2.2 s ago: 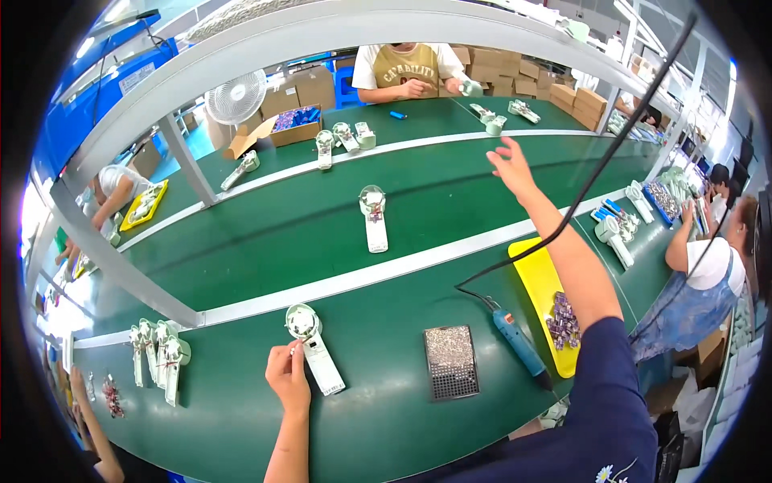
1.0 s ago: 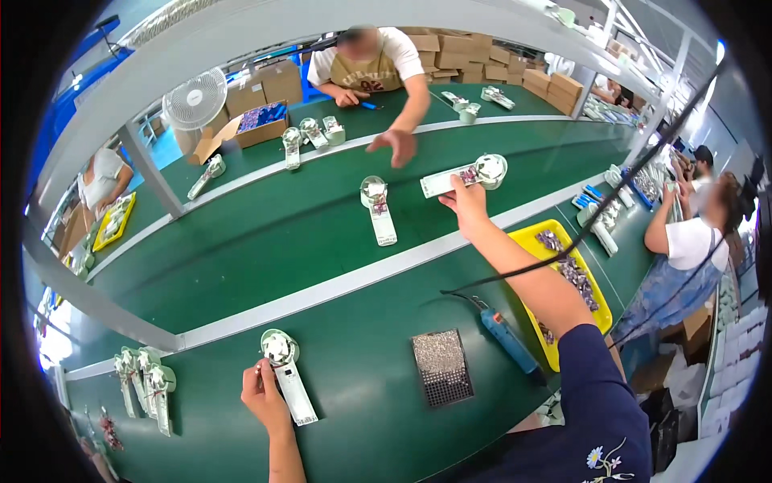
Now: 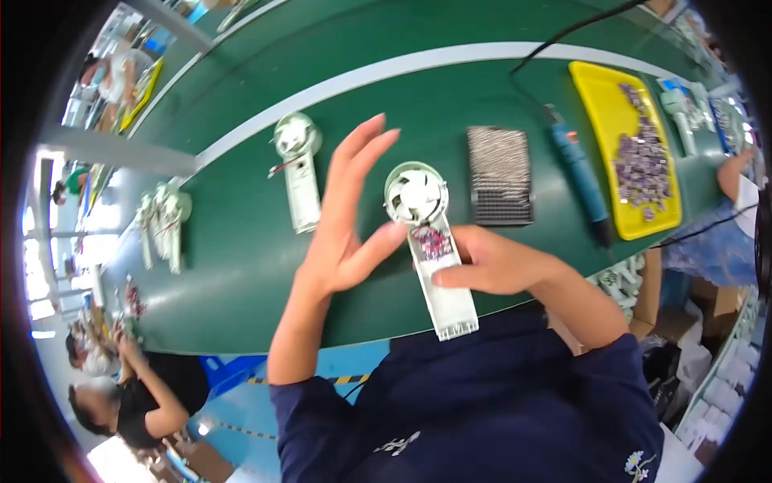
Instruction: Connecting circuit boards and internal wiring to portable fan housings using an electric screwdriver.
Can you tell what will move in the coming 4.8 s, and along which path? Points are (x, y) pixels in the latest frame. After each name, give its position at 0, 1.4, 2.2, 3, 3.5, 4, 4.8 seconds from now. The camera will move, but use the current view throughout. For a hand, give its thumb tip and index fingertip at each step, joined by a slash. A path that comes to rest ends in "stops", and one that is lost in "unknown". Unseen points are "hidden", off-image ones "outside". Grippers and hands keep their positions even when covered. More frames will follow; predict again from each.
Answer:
pale green fan housing with purple circuit board: (432, 242) (418, 233) (423, 228) (417, 233) (417, 233) (415, 234) (423, 239)
teal electric screwdriver: (580, 176) (621, 157) (499, 207) (484, 231) (492, 217) (480, 202) (553, 153)
left hand: (407, 229)/(387, 136) (407, 250)/(408, 182) (411, 248)/(413, 177) (418, 246)/(401, 169) (419, 239)/(397, 170) (410, 251)/(414, 195) (416, 240)/(422, 192)
right hand: (435, 283)/(413, 262) (670, 142)/(617, 92) (601, 212)/(512, 143) (621, 298)/(462, 186) (646, 245)/(463, 169) (648, 215)/(442, 135) (669, 143)/(574, 132)

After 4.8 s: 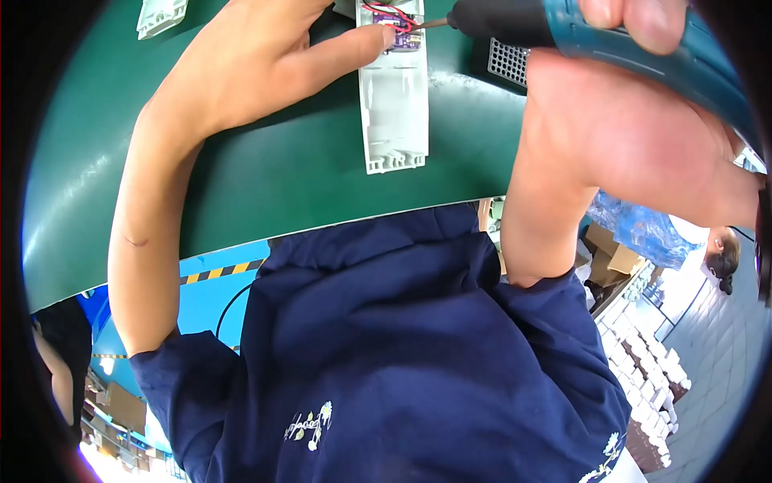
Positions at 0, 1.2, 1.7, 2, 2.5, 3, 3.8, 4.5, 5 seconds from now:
pale green fan housing with purple circuit board: (393, 42) (408, 45) (380, 28) (380, 28) (380, 28) (380, 28) (380, 28) (386, 36) (405, 39)
teal electric screwdriver: (627, 42) (670, 101) (656, 31) (671, 12) (704, 117) (664, 140) (695, 138) (698, 136) (665, 113)
left hand: (382, 38)/outside (408, 64)/(420, 25) (399, 30)/outside (393, 52)/outside (391, 131)/(391, 109) (409, 176)/(397, 157) (416, 157)/(410, 138) (346, 69)/(388, 29) (359, 60)/(407, 18)
right hand: (722, 133)/(673, 48) (743, 155)/(691, 38) unknown

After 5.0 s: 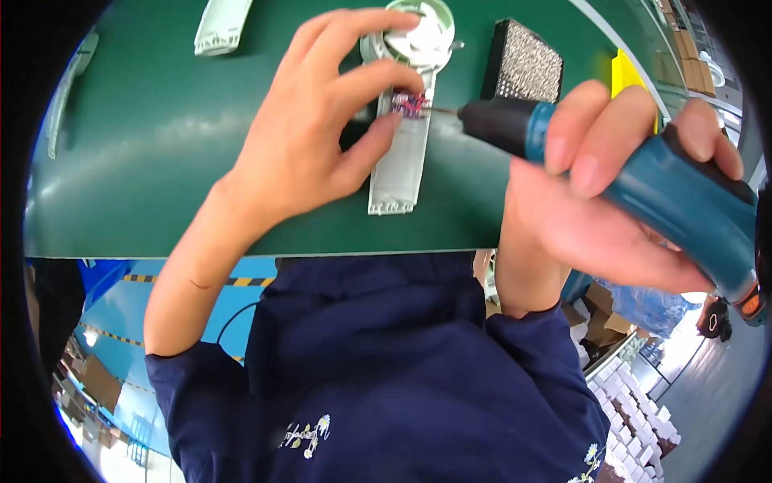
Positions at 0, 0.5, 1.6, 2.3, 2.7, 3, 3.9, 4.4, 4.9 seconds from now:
pale green fan housing with purple circuit board: (409, 103) (400, 110) (405, 108) (391, 88) (383, 84) (371, 77) (371, 83) (370, 85) (371, 93)
teal electric screwdriver: (627, 169) (610, 149) (612, 140) (618, 89) (565, 55) (488, 46) (545, 15) (606, 28) (603, 18)
left hand: (372, 115)/(413, 84) (382, 111)/(406, 84) (390, 94)/(409, 60) (385, 90)/(388, 92) (370, 87)/(380, 85) (359, 88)/(376, 75) (361, 96)/(387, 79) (367, 99)/(389, 81) (375, 101)/(388, 94)
right hand: (724, 288)/(747, 156) (720, 305)/(749, 176) (718, 293)/(703, 64) (725, 176)/outside (724, 123)/outside unknown

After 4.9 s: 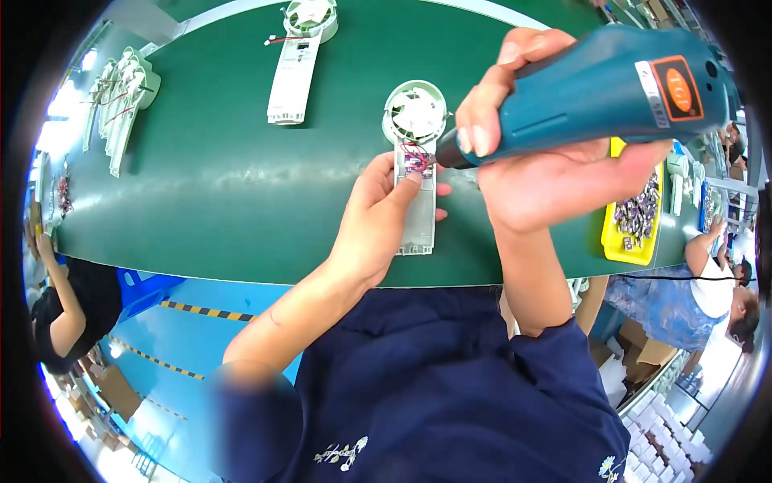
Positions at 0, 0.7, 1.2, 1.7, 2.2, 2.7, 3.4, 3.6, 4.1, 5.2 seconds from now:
pale green fan housing with purple circuit board: (415, 163) (414, 165) (412, 160) (426, 155) (427, 155) (430, 118) (431, 87) (426, 82) (420, 88) (445, 73)
teal electric screwdriver: (579, 103) (586, 118) (533, 147) (615, 183) (590, 169) (584, 170) stops
left hand: (419, 170)/(429, 162) (415, 167)/(427, 167) (411, 171)/(427, 160) (427, 171)/(444, 158) (424, 167)/(445, 159) (422, 109)/(446, 114) (437, 100)/(448, 93) (434, 112)/(437, 90) (428, 113)/(428, 89) (437, 108)/(430, 72)
right hand: (680, 188)/(531, 41) (674, 171)/(509, 47) (573, 104)/(515, 104) (634, 155)/(606, 149) (595, 152)/(605, 158) (496, 189)/(472, 170) (487, 135)/(466, 114) (467, 119)/(446, 100) (443, 121)/(430, 108) (448, 101)/(438, 80)

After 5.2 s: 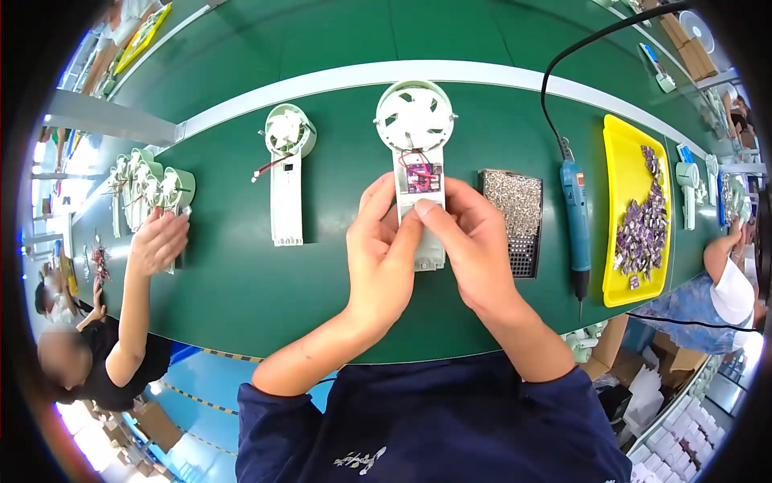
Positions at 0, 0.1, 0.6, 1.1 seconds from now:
pale green fan housing with purple circuit board: (419, 171) (410, 167) (384, 174) (334, 206)
left hand: (416, 209)/(406, 169) (413, 206)/(405, 165) (399, 214)/(400, 173) (305, 220)/(365, 184)
right hand: (422, 206)/(413, 180) (415, 204)/(406, 176) (397, 214)/(399, 186) (358, 281)/(370, 222)

